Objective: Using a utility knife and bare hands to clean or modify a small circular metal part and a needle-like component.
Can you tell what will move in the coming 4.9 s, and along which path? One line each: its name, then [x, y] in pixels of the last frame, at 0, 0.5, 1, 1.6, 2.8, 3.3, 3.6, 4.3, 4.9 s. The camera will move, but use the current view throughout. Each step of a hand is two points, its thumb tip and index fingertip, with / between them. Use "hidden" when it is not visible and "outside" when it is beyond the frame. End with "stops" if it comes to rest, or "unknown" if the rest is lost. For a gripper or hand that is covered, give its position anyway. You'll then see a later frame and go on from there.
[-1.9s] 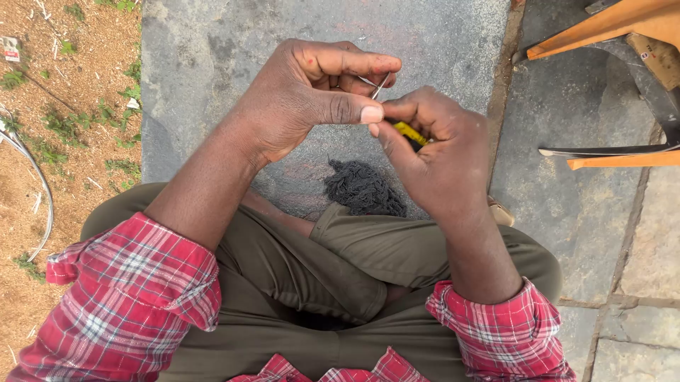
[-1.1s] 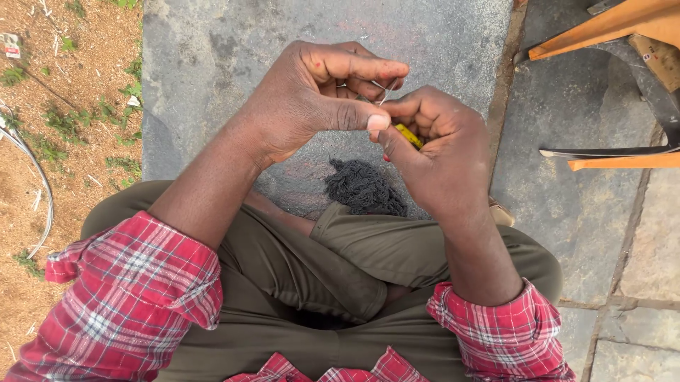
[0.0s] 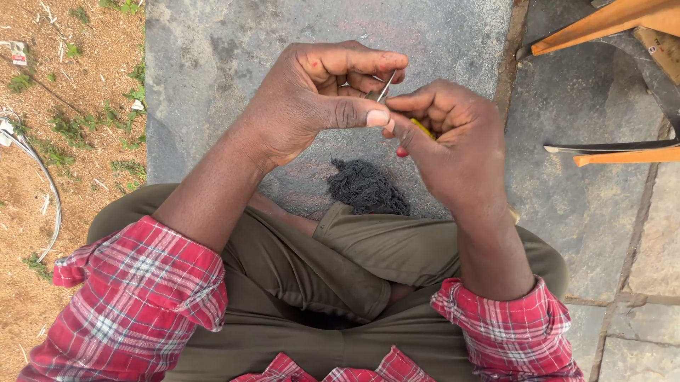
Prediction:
yellow and black utility knife: [427, 133] [428, 134] [441, 126] [457, 116] [435, 124] [436, 124] [436, 127] [420, 140] [414, 151]
left hand: [381, 118]/[397, 64] [382, 119]/[399, 64] [382, 120]/[398, 63] [380, 104]/[395, 63] [381, 115]/[390, 71] [384, 129]/[394, 76] [383, 127]/[393, 78] [381, 129]/[396, 76] [373, 115]/[390, 66]
right hand: [388, 117]/[389, 107] [385, 118]/[388, 107] [393, 120]/[394, 109] [410, 91]/[424, 84] [387, 113]/[396, 103] [391, 111]/[400, 101] [390, 111]/[400, 102] [379, 126]/[386, 115] [370, 147]/[373, 134]

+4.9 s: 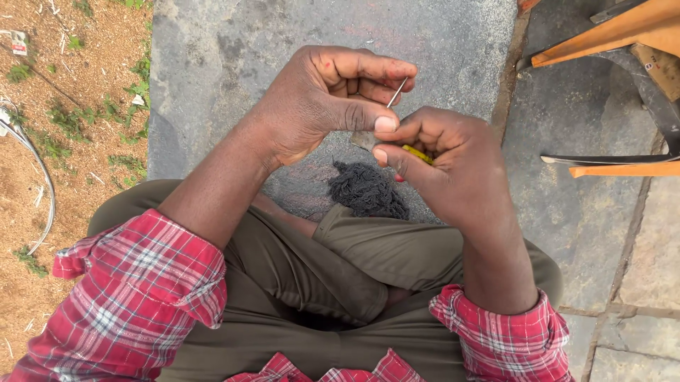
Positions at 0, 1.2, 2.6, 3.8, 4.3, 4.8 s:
yellow and black utility knife: [424, 158] [440, 144] [435, 150] [462, 138] [545, 143] [542, 146]
thin metal split ring: [395, 93] [398, 94] [391, 87] [394, 99] [383, 129] [378, 125]
left hand: [386, 122]/[403, 74] [390, 123]/[404, 76] [389, 123]/[401, 64] [387, 125]/[400, 77] [394, 103]/[395, 116] [391, 97]/[385, 117]
right hand: [381, 152]/[384, 140] [399, 130]/[401, 120] [394, 129]/[400, 115] [416, 122]/[422, 105] [405, 115]/[421, 115] [405, 112]/[420, 112]

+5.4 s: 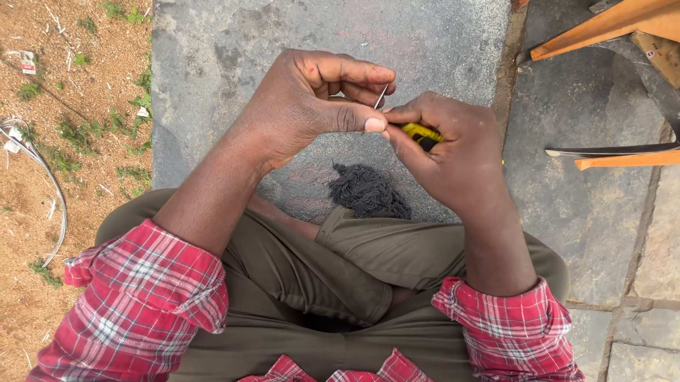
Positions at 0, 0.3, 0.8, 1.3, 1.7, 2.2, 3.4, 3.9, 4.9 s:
yellow and black utility knife: [430, 137] [432, 138] [439, 135] [461, 137] [466, 126] [470, 113] [444, 138] [439, 140] [439, 142]
thin metal split ring: [380, 97] [376, 86] [376, 92] [370, 90] [376, 95] [391, 86] [386, 102] [384, 101] [381, 98]
left hand: [377, 124]/[384, 79] [371, 113]/[379, 68] [374, 122]/[388, 62] [352, 77]/[377, 56] [357, 66]/[379, 64] [378, 97]/[387, 81] [381, 141]/[403, 79] [374, 140]/[398, 84] [377, 140]/[395, 75]
right hand: [384, 129]/[392, 117] [387, 131]/[394, 122] [393, 124]/[402, 112] [416, 130]/[426, 111] [422, 107]/[434, 91] [440, 85]/[455, 71] [402, 116]/[411, 106] stops

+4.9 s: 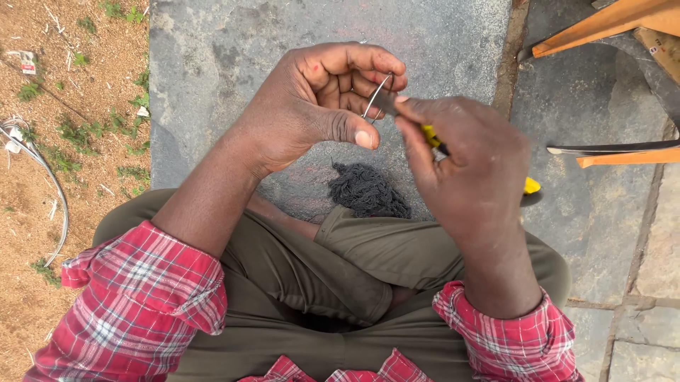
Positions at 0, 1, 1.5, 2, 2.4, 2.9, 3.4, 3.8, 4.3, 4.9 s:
yellow and black utility knife: [437, 142] [425, 140] [421, 142] [413, 159] [420, 159] [408, 167] [411, 161] [420, 161] [448, 136] [410, 137]
thin metal split ring: [377, 98] [366, 84] [361, 80] [351, 87] [362, 77] [354, 95] [358, 86] [356, 81] [374, 76] [379, 94]
left hand: [373, 141]/[392, 73] [360, 128]/[366, 55] [353, 127]/[361, 47] [312, 84]/[360, 27] [341, 115]/[369, 40] [323, 115]/[372, 62] [327, 107]/[376, 52] [321, 103]/[375, 43] [345, 67]/[378, 40] [365, 88]/[387, 70]
right hand: [399, 118]/[407, 109] [407, 113]/[422, 96] [394, 122]/[407, 105] [373, 138]/[384, 122] [380, 133]/[394, 117] [366, 143]/[378, 133] [375, 133]/[389, 125] [376, 131]/[392, 122] [418, 103]/[436, 90] [394, 103]/[405, 94]

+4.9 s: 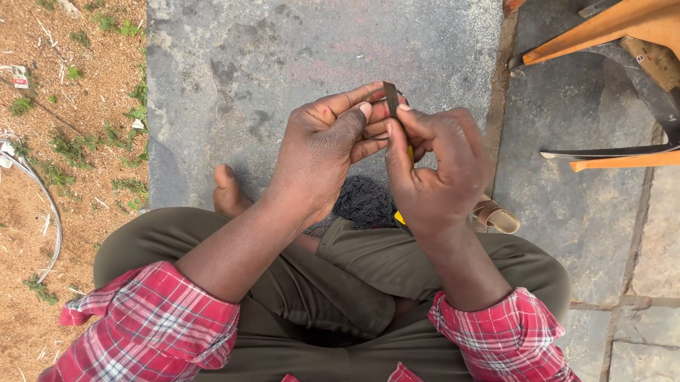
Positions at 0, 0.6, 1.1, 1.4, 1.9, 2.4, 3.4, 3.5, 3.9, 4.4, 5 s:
yellow and black utility knife: [409, 154] [397, 142] [398, 157] [408, 151] [407, 140] [416, 153] [404, 157] [421, 157] [418, 166] [409, 168] [390, 163]
thin metal split ring: [377, 110] [383, 106] [386, 104] [393, 107] [394, 116] [405, 120] [399, 126] [394, 128] stops
left hand: [363, 105]/[384, 86] [368, 113]/[390, 84] [371, 115]/[388, 80] [375, 117]/[394, 82] [378, 122]/[397, 90] [404, 158]/[411, 87] [373, 132]/[411, 104] [372, 134]/[405, 102] [366, 136]/[403, 104] [373, 137]/[408, 113] [361, 119]/[411, 115]
right hand: [393, 120]/[403, 112] [395, 112]/[406, 112] [397, 113]/[414, 106] [412, 107]/[426, 101] [406, 104]/[419, 98] [424, 105]/[438, 98] [396, 129]/[413, 123] [416, 117]/[433, 106] [413, 122]/[428, 118] [407, 128]/[426, 122] [388, 142]/[404, 134]

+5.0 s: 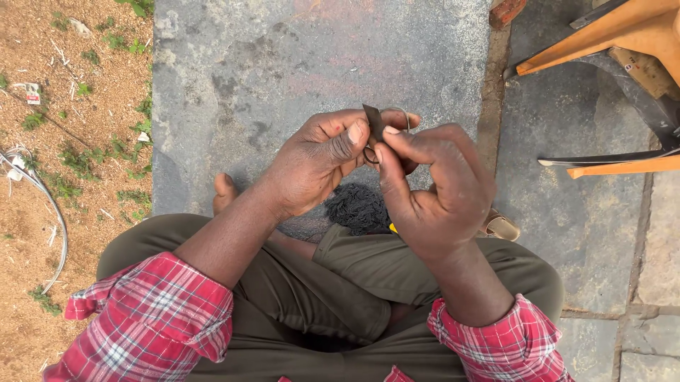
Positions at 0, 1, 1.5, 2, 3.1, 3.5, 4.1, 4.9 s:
yellow and black utility knife: [384, 164] [438, 160] [409, 159] [391, 164] [396, 177] [400, 168] [402, 166] [400, 171]
thin metal split ring: [386, 134] [369, 128] [398, 130] [387, 126] [384, 121] [383, 125] [383, 129] [385, 132]
left hand: [356, 124]/[403, 120] [379, 163]/[389, 98] [382, 150]/[396, 100] [366, 126]/[397, 93] [369, 143]/[394, 89] [370, 142]/[393, 89] [363, 139]/[388, 103] [369, 148]/[399, 98]
right hand: [381, 145]/[395, 137] [402, 127]/[408, 116] [411, 121]/[425, 101] [390, 135]/[401, 120] [394, 138]/[403, 124] [399, 130]/[411, 119] [401, 127]/[413, 112] [397, 133]/[408, 123]

